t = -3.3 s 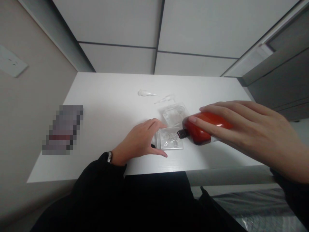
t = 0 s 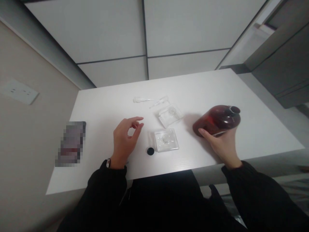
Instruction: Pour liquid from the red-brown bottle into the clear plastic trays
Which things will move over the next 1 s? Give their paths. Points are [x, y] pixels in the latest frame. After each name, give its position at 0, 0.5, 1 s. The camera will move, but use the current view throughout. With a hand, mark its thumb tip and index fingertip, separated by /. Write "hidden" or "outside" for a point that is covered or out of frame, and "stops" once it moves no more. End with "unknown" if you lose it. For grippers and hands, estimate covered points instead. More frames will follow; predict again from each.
left hand: [141, 124]/[143, 121] [125, 137]/[127, 137] [124, 141]/[127, 140]

